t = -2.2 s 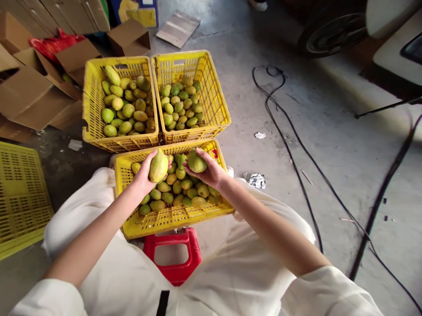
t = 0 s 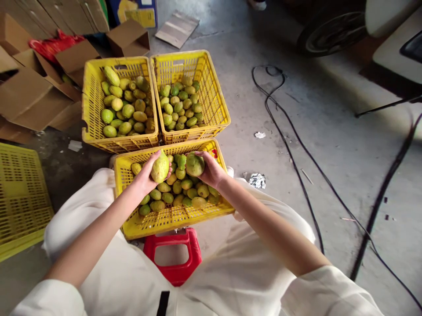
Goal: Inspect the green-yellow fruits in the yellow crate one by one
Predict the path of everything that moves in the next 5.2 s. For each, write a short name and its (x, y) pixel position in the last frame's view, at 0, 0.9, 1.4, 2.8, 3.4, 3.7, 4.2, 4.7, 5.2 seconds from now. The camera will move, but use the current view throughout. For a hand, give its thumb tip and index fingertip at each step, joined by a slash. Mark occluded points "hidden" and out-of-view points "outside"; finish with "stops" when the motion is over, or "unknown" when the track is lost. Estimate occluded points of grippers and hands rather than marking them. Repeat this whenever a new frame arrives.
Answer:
left hand: (160, 151)/(166, 156) (154, 154)/(165, 154) (161, 155)/(162, 156) (154, 154)/(165, 153) (162, 155)/(164, 153) (155, 152)/(168, 151) (158, 155)/(169, 149) (159, 151)/(167, 151) (156, 151)/(167, 146)

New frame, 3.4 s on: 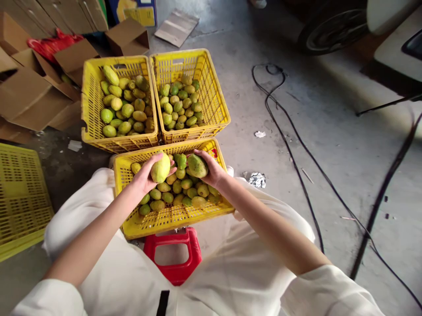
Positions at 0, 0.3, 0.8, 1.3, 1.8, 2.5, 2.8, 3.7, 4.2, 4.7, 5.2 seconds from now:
left hand: (162, 154)/(163, 153) (155, 152)/(167, 151) (157, 155)/(169, 149) (159, 151)/(166, 150) (156, 150)/(167, 146) (161, 154)/(164, 152) (158, 153)/(160, 151) (163, 157)/(162, 152) (164, 155)/(164, 154) (171, 160)/(165, 158) (159, 153)/(161, 152)
right hand: (192, 150)/(192, 153) (190, 148)/(192, 151) (194, 150)/(192, 152) (194, 150)/(189, 150) (191, 151)/(189, 151) (193, 150)/(189, 149) (192, 151)/(192, 149) (196, 148)/(197, 148) (191, 149)/(190, 150) (186, 157)/(188, 152) (189, 151)/(190, 153)

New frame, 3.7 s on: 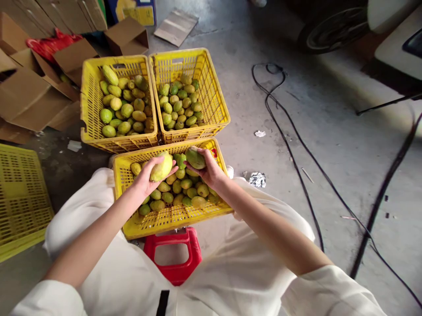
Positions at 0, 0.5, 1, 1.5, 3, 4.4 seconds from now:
right hand: (195, 148)/(197, 148) (191, 149)/(189, 150) (185, 157)/(187, 153) (189, 151)/(190, 153) (190, 150)/(185, 154) (188, 154)/(184, 153)

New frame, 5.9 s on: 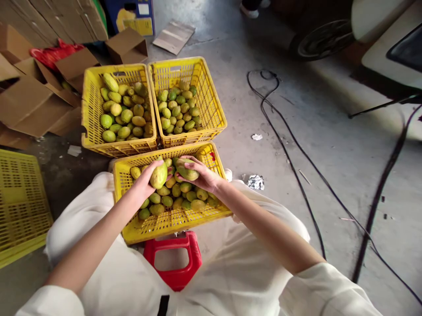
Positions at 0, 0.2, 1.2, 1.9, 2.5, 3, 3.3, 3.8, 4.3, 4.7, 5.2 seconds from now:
light yellow-green oval fruit: (158, 175) (157, 174) (159, 174) (159, 174) (158, 173) (157, 174) (157, 174) (156, 175) (155, 174) (157, 177) (167, 184)
small green oval fruit: (187, 169) (186, 170) (187, 168) (189, 169) (190, 168) (191, 169) (189, 168) (191, 168) (190, 173) (188, 117) (161, 89)
left hand: (162, 162)/(162, 160) (158, 161)/(158, 161) (161, 161)/(160, 161) (154, 162)/(165, 162) (155, 159)/(164, 157) (155, 162)/(165, 157) (158, 159)/(163, 159) (155, 160)/(160, 159) (154, 162)/(160, 160) (155, 163)/(160, 163) (160, 175)/(163, 171)
right hand: (184, 163)/(183, 159) (185, 160)/(181, 160) (186, 157)/(182, 158) (186, 157)/(183, 158) (187, 154)/(183, 157) (187, 153)/(183, 157) (185, 159)/(184, 157) (190, 156)/(183, 154) (187, 162)/(188, 162) (208, 140)/(198, 135) (196, 158)/(194, 154)

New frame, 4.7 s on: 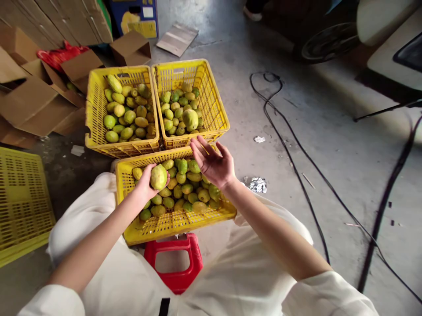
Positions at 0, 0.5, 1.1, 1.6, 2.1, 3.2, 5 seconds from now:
light yellow-green oval fruit: (158, 177) (169, 185) (126, 88) stops
small green oval fruit: (191, 118) (162, 90) stops
round yellow fruit: hidden (149, 172) (149, 172) (149, 172) (149, 172) hidden (127, 159)
left hand: (157, 164)/(162, 163) (162, 175)/(165, 172) (59, 123)/(86, 105) unknown
right hand: (211, 142)/(201, 136) (198, 159)/(196, 156) (197, 159)/(197, 156) (205, 158)/(205, 153) (219, 159)/(218, 155) (233, 169)/(233, 165) (155, 185)/(154, 182)

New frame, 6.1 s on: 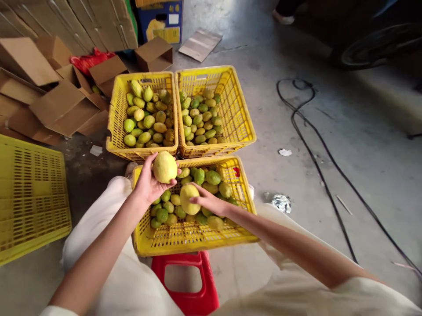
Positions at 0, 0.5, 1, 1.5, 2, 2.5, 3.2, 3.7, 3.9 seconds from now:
round yellow fruit: (165, 167) (179, 183) (187, 186) (186, 183) (186, 183) stops
large yellow oval fruit: (190, 198) (236, 189) (227, 187) (233, 183) (227, 183) (230, 182) (224, 181) (222, 183) (220, 183)
left hand: (157, 153)/(171, 156) (177, 170)/(181, 172) (182, 170)/(190, 171) (182, 170)/(183, 168) (183, 170)/(185, 165) (179, 166)/(187, 165) (181, 167)/(183, 165) (185, 168)/(187, 168) (181, 168)/(184, 167)
right hand: (186, 201)/(181, 189) (245, 173)/(227, 174) (234, 168)/(217, 170) (238, 169)/(221, 169) (238, 172)/(223, 170) (243, 170)/(225, 167) (239, 172)/(220, 167) (236, 171)/(220, 170) (232, 173)/(218, 172)

